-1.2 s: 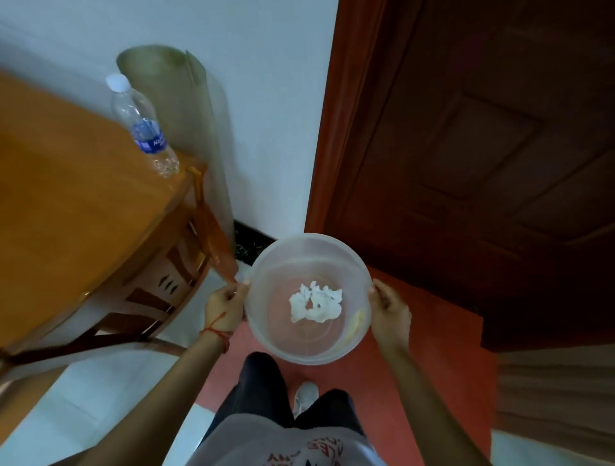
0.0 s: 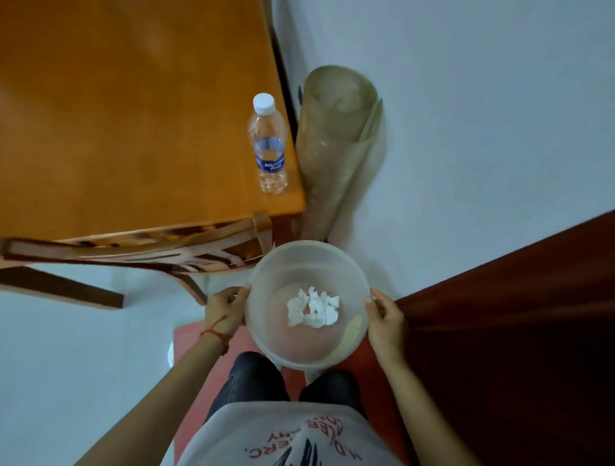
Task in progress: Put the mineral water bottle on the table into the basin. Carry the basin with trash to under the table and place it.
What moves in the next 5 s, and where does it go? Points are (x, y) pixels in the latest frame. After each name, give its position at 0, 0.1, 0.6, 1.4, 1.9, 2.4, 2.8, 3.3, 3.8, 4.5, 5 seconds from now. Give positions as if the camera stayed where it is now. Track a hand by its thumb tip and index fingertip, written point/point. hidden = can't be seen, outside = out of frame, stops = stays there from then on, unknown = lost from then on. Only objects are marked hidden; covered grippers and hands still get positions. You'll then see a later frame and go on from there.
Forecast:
translucent plastic basin: (307, 305) (308, 304) (297, 301) (295, 305) (294, 303) (294, 305) (299, 315) (286, 328) (211, 364) outside outside
clear water bottle with blue label: (269, 147) (269, 147) (269, 147) (270, 148) (294, 136) (321, 252) (303, 306) (288, 322) (226, 349) outside outside
left hand: (247, 281)/(254, 294) (245, 286)/(253, 298) (228, 293)/(240, 305) (224, 299)/(239, 308) (222, 297)/(235, 303) (223, 300)/(232, 301) (229, 310)/(242, 315) (216, 334)/(234, 342) (135, 396)/(155, 403) outside outside
right hand: (366, 298)/(368, 290) (366, 292)/(366, 284) (352, 277)/(351, 268) (244, 133)/(274, 100) (276, 122)/(303, 99) (304, 228)/(319, 205) (277, 285)/(293, 259) (325, 278)/(330, 260) (253, 307)/(248, 300) (44, 412)/(44, 401) outside

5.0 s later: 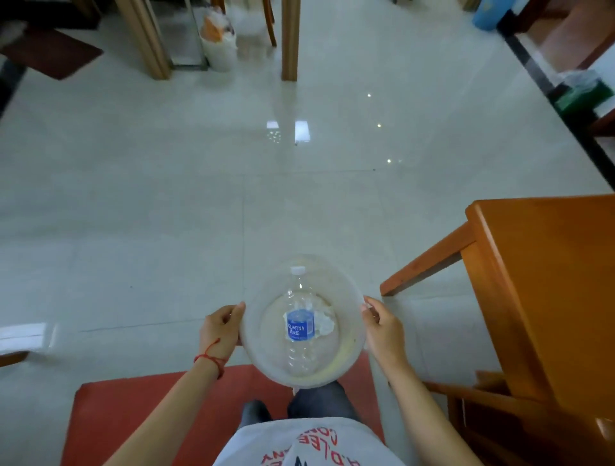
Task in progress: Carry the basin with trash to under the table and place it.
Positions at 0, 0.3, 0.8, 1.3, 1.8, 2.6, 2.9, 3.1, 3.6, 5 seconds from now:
translucent plastic basin: (303, 321) (314, 252) (316, 156) (351, 108) (414, 90) (465, 114) (466, 141) (463, 159) (443, 204) (433, 233)
clear water bottle with blue label: (300, 320) (310, 249) (313, 155) (349, 106) (414, 88) (468, 113) (468, 140) (465, 158) (447, 203) (435, 233)
left hand: (242, 302)/(250, 316) (258, 234)/(264, 245) (272, 133)/(276, 146) (321, 80)/(322, 92) (397, 59)/(393, 70) (484, 90)/(475, 98) (488, 121)/(479, 127) (485, 141)/(478, 145) (466, 192)/(463, 191) (441, 215)/(440, 220)
right hand: (363, 305)/(361, 297) (367, 238)/(366, 232) (362, 152)/(362, 152) (392, 113)/(392, 116) (452, 105)/(452, 110) (468, 139)/(470, 147) (463, 165)/(464, 170) (455, 182)/(456, 189) (429, 225)/(430, 231) (419, 240)/(417, 246)

